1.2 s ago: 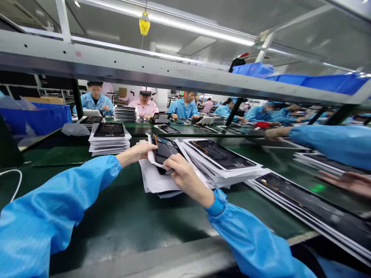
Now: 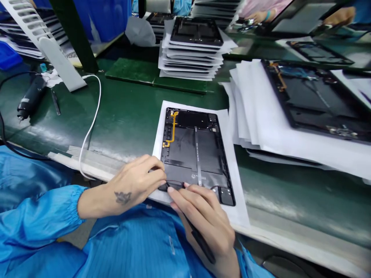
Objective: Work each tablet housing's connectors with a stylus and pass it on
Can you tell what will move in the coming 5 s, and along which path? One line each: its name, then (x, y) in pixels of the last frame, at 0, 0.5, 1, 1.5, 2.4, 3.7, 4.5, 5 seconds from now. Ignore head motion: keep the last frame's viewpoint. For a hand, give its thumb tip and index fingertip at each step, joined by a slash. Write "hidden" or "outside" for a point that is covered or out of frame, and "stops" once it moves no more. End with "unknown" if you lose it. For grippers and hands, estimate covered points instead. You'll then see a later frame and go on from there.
black stylus: (197, 236) (175, 203) (175, 203) (175, 206) (191, 196) hidden hidden (225, 223)
left hand: (162, 178)/(162, 180) (162, 188)/(170, 188) (164, 176)/(165, 179) (152, 177)/(158, 180) (147, 189)/(157, 181) (158, 184)/(164, 166) (158, 184)/(165, 163) (143, 184)/(156, 179)
right hand: (178, 200)/(166, 191) (178, 185)/(167, 185) (179, 183)/(167, 190) (180, 192)/(162, 180) (178, 220)/(174, 164) (173, 185)/(160, 178) (164, 187)/(161, 186) (226, 222)/(176, 193)

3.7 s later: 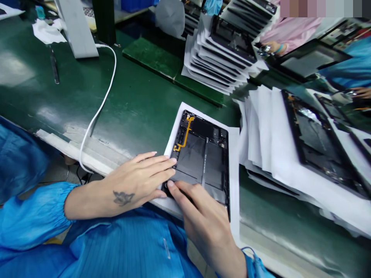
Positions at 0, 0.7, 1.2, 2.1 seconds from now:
black stylus: hidden hidden (249, 255) (209, 263)
left hand: (166, 192)/(174, 172) (168, 192)/(177, 170) (152, 190)/(165, 186) (152, 189)/(168, 187)
right hand: (184, 196)/(169, 185) (178, 198)/(168, 193) (260, 260)/(190, 207) (185, 214)/(183, 210)

